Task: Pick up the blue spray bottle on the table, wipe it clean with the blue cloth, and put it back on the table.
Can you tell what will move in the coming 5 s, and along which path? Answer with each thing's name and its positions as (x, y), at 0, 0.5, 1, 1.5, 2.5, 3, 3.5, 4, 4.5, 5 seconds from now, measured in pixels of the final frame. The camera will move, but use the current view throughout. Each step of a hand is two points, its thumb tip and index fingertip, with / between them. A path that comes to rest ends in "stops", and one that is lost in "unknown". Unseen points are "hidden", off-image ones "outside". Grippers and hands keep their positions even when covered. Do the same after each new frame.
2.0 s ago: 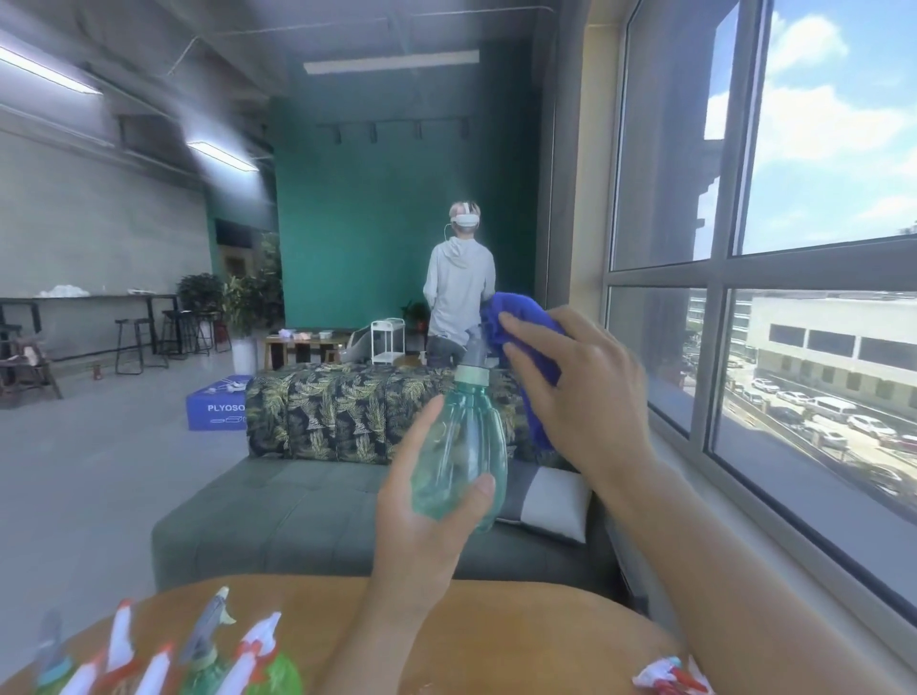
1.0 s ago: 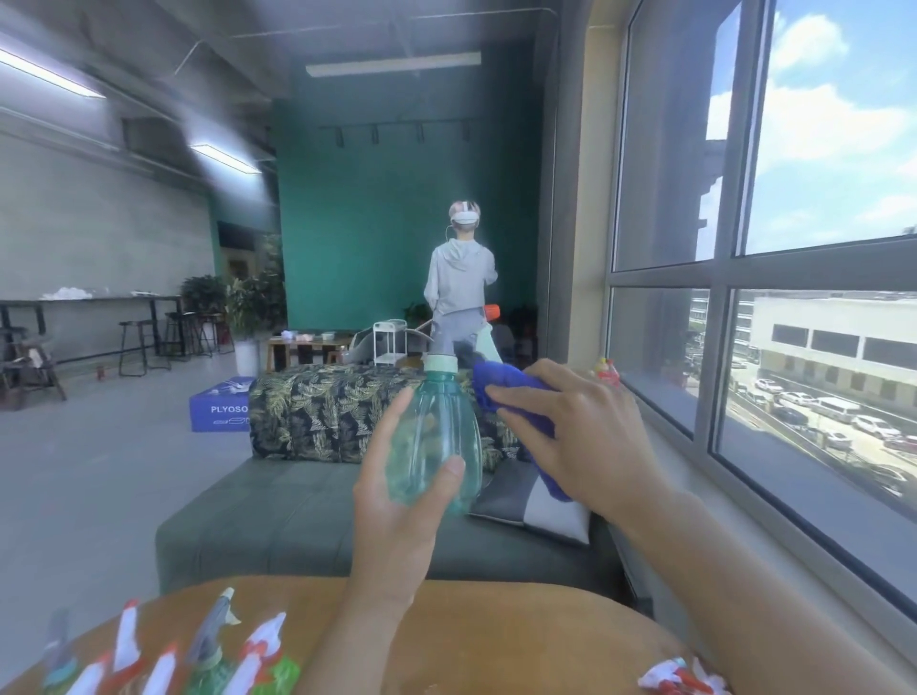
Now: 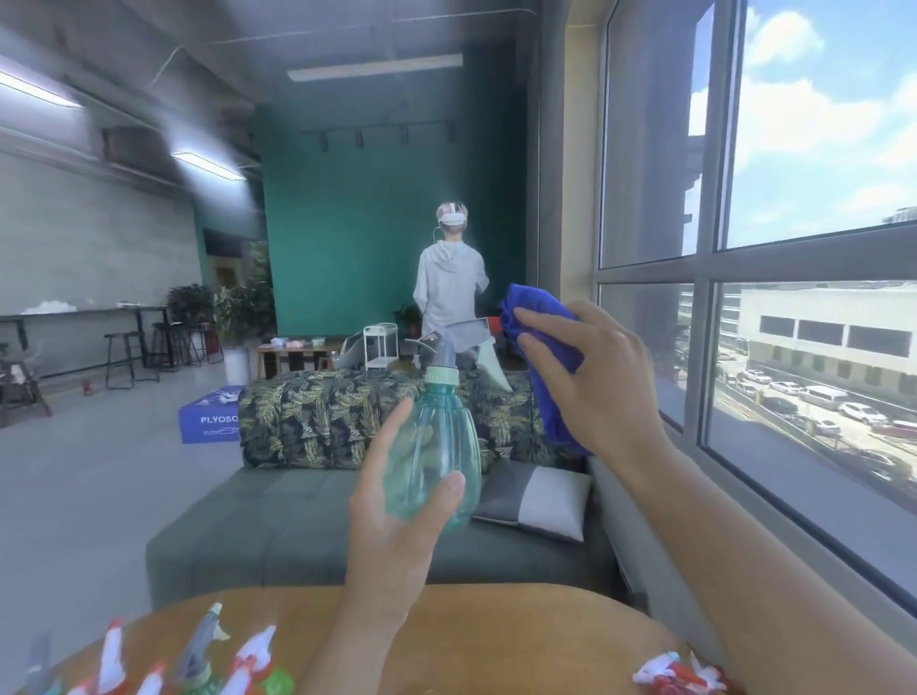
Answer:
translucent blue-green spray bottle with orange nozzle: (436, 437) (462, 517) (425, 428) (455, 422) (432, 420) (435, 405) (427, 412) (440, 464) (406, 541) (370, 686)
blue cloth: (545, 347) (530, 440) (506, 430) (531, 447) (474, 404) (503, 404) (489, 415) (509, 496) (480, 633) outside
left hand: (462, 478)/(416, 400) (487, 563)/(446, 480) (432, 434)/(398, 390) (500, 455)/(434, 366) (485, 443)/(446, 357) (479, 442)/(426, 348) (476, 444)/(426, 358) (482, 519)/(431, 414) (408, 568)/(394, 520) outside/(344, 678)
right hand: (525, 335)/(519, 310) (513, 412)/(493, 398) (494, 393)/(470, 369) (513, 384)/(486, 370) (461, 407)/(444, 385) (490, 406)/(475, 387) (476, 420)/(460, 399) (494, 453)/(482, 436) (456, 573)/(447, 560) outside

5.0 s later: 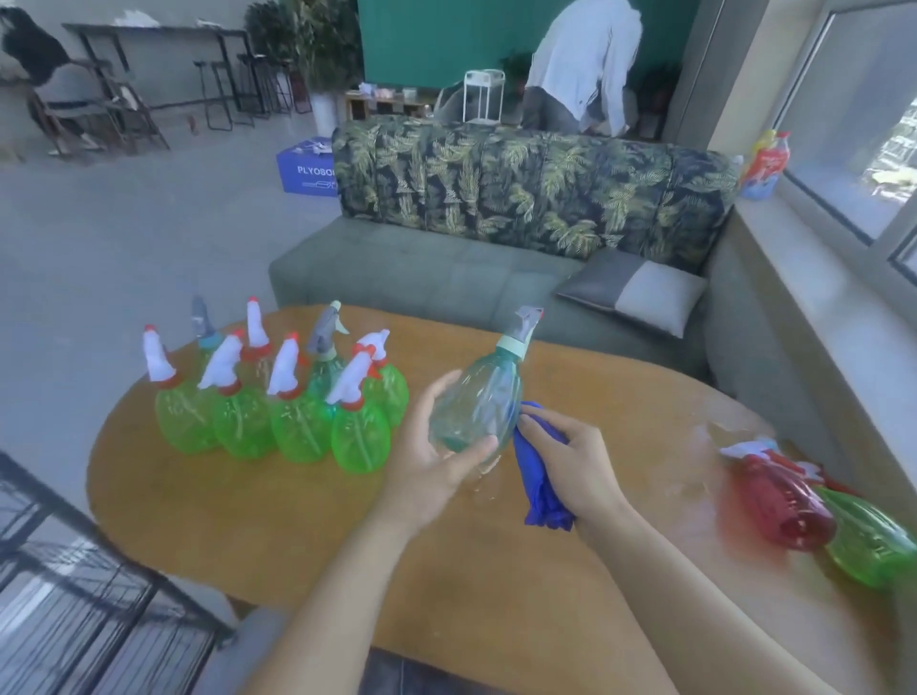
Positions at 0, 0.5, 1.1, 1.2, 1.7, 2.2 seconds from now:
translucent blue-green spray bottle with orange nozzle: (484, 391) (460, 425) (435, 397) stops
blue cloth: (536, 466) (502, 472) (471, 438) (466, 437) (497, 449) (671, 511)
left hand: (491, 443)/(460, 379) (466, 469)/(439, 417) (450, 438)/(419, 401) (447, 437)/(416, 400) (474, 436)/(432, 401) (650, 474)/(611, 417)
right hand: (524, 419)/(505, 417) (494, 435)/(485, 424) (468, 406)/(463, 397) (461, 406)/(456, 397) (495, 412)/(489, 403) (675, 470)/(667, 454)

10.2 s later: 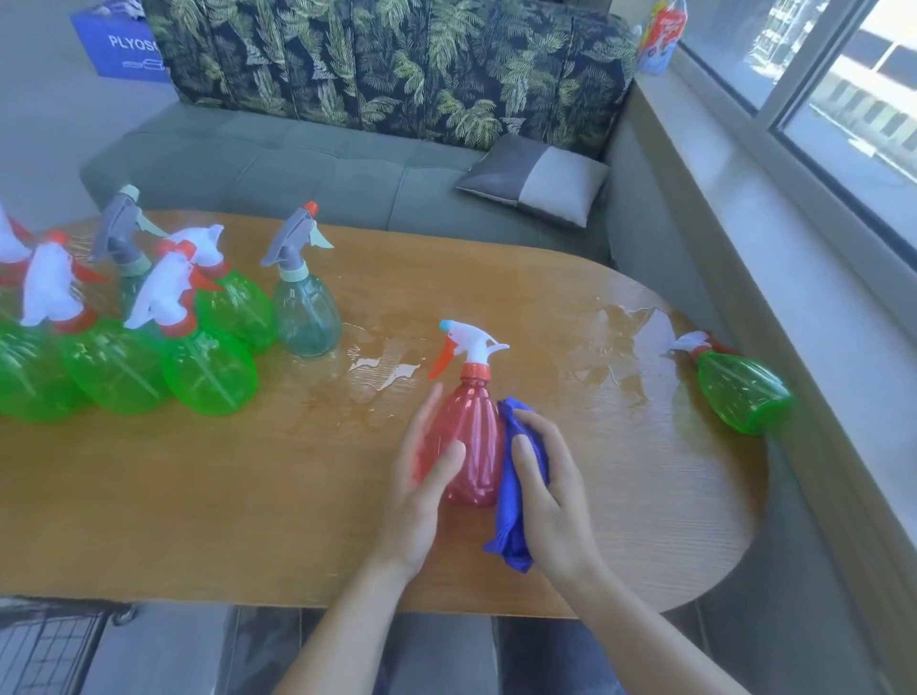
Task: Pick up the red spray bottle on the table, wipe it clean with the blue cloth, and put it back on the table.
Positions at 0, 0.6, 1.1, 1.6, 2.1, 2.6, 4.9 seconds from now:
blue cloth: (514, 480) (504, 427) (466, 504) (483, 450) (501, 418) (450, 504) (454, 512)
red spray bottle: (467, 436) (468, 442) (470, 438) (460, 456) (466, 450) (457, 435) (466, 441)
left hand: (467, 437)/(444, 386) (445, 429)/(453, 390) (443, 430)/(459, 395) (436, 429)/(454, 401) (438, 429)/(454, 398) (428, 431)/(444, 395) (438, 431)/(452, 402)
right hand: (520, 439)/(508, 414) (506, 392)/(488, 367) (465, 525)/(443, 498) (475, 448)/(460, 418) (492, 389)/(477, 365) (450, 523)/(427, 502) (457, 528)/(437, 513)

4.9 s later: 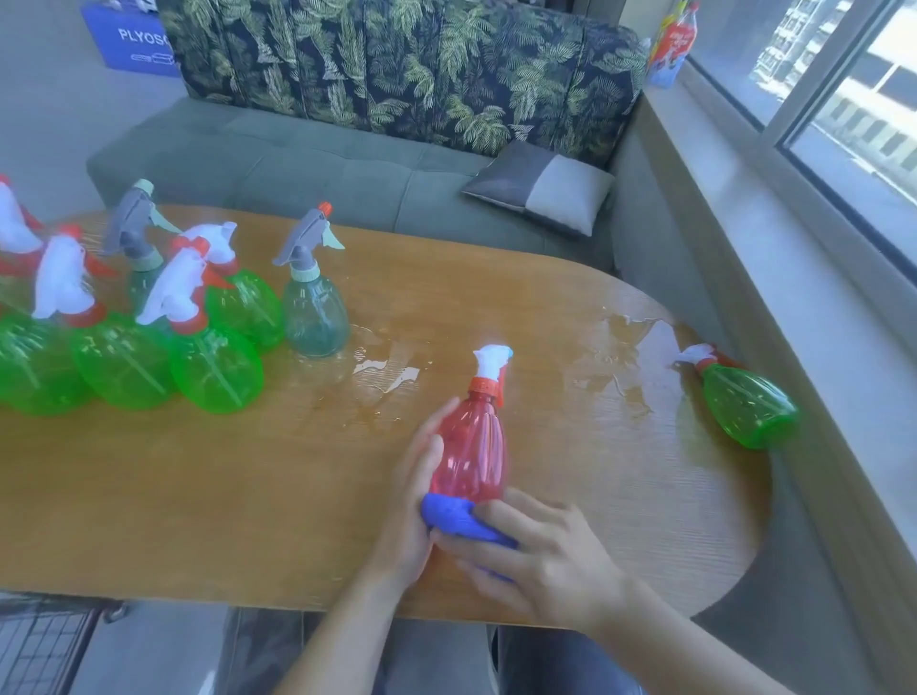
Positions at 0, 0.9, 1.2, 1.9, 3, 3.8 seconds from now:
blue cloth: (461, 519) (520, 484) (514, 485) (496, 429) (469, 518) (465, 525)
left hand: (445, 436)/(459, 407) (477, 445)/(454, 402) (478, 452)/(456, 397) (451, 433)/(456, 397) (454, 440)/(465, 406) (436, 433)/(451, 396)
right hand: (463, 535)/(444, 519) (527, 457)/(515, 424) (518, 455)/(510, 422) (490, 406)/(486, 374) (465, 538)/(446, 500) (461, 543)/(437, 513)

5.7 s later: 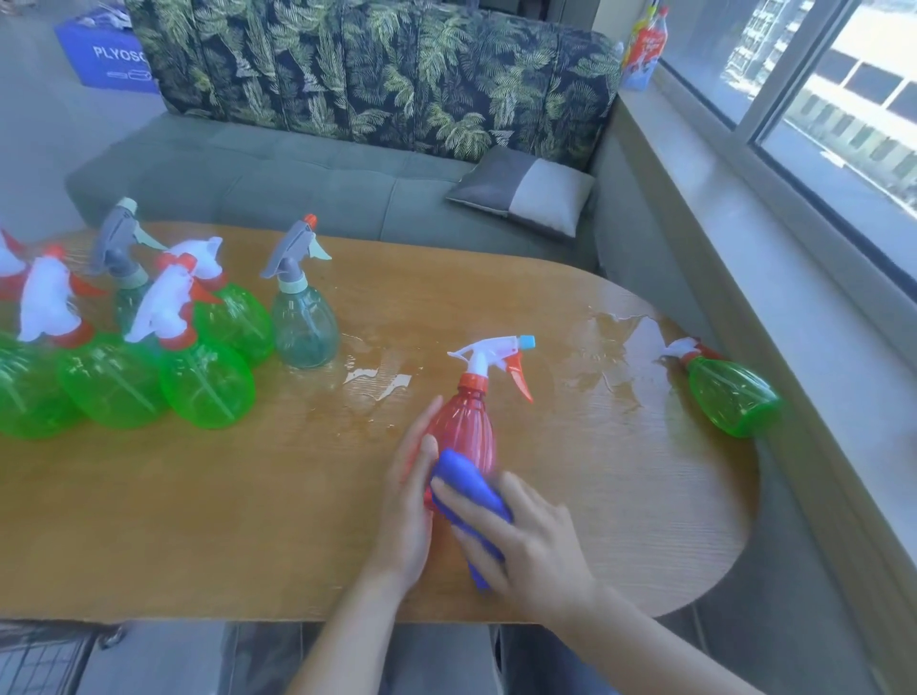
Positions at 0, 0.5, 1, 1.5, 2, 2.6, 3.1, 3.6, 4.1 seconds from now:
blue cloth: hidden (482, 424) (494, 517) (515, 502) (506, 450) (493, 474) (465, 492) (487, 448) (518, 486)

